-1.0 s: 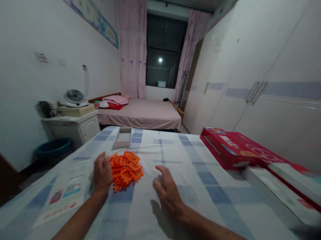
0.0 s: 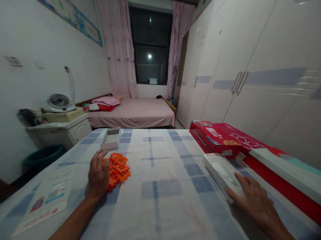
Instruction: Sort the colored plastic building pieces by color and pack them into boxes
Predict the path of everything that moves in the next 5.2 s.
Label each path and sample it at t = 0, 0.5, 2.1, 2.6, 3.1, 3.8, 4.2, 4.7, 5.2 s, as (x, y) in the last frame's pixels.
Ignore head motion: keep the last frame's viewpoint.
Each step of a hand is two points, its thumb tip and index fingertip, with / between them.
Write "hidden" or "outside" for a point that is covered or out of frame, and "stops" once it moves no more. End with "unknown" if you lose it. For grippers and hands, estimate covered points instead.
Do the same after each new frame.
deep white rectangular box: (215, 179) (176, 181) (172, 177) (172, 177) (181, 180) (139, 160) (114, 161) (106, 146) (149, 137)
flat white lid: (227, 171) (195, 173) (129, 143) (128, 137) stops
yellow building pieces: hidden (177, 178) (173, 175) (173, 175) (181, 179) (145, 159) (115, 166) (122, 170) (130, 169)
left hand: (107, 160)/(109, 152) (94, 159)/(100, 154) (101, 158)/(106, 157) (102, 158)/(107, 157) (103, 158)/(107, 157) (103, 159)/(108, 157) (99, 158)/(107, 157) stops

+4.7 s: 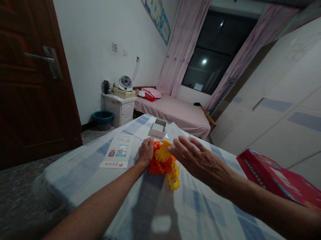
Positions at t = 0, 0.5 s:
deep white rectangular box: (178, 137) (205, 145)
right hand: (190, 158)/(166, 151) (206, 152)/(223, 139)

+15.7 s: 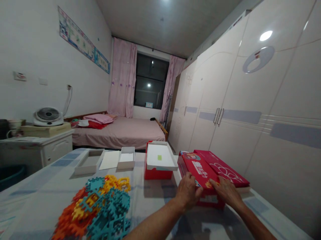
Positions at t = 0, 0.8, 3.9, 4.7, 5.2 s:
purple building pieces: hidden hidden (143, 196) (117, 189) (110, 197)
red printed box with hinged lid: (200, 177) (205, 202) (103, 208) (57, 206) (54, 213)
left hand: (201, 190)/(198, 184) (189, 222)/(195, 221) outside/(127, 228) (117, 225)/(121, 221) (117, 222)/(122, 219)
right hand: (217, 190)/(212, 185) (186, 195)/(184, 198) (81, 164)/(115, 165) outside/(71, 164) outside/(61, 173)

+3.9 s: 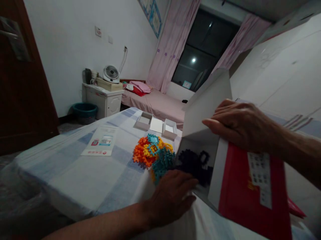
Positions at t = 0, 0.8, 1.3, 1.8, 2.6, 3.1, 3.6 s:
purple building pieces: (195, 165) (172, 150) (165, 153) (158, 158) (158, 162) stops
red printed box with hinged lid: (231, 167) (190, 147) (192, 151) (192, 158) (197, 168) (255, 189) (279, 197)
left hand: (194, 198)/(198, 183) (180, 174)/(182, 174) (180, 173)/(182, 172) (182, 176)/(185, 174) (187, 184)/(194, 179) (182, 185)/(190, 178) (203, 212)/(205, 210)
right hand: (207, 124)/(230, 136) (152, 121)/(179, 119) (146, 125)/(172, 124) (147, 130)/(181, 128) (164, 139)/(189, 138) unknown

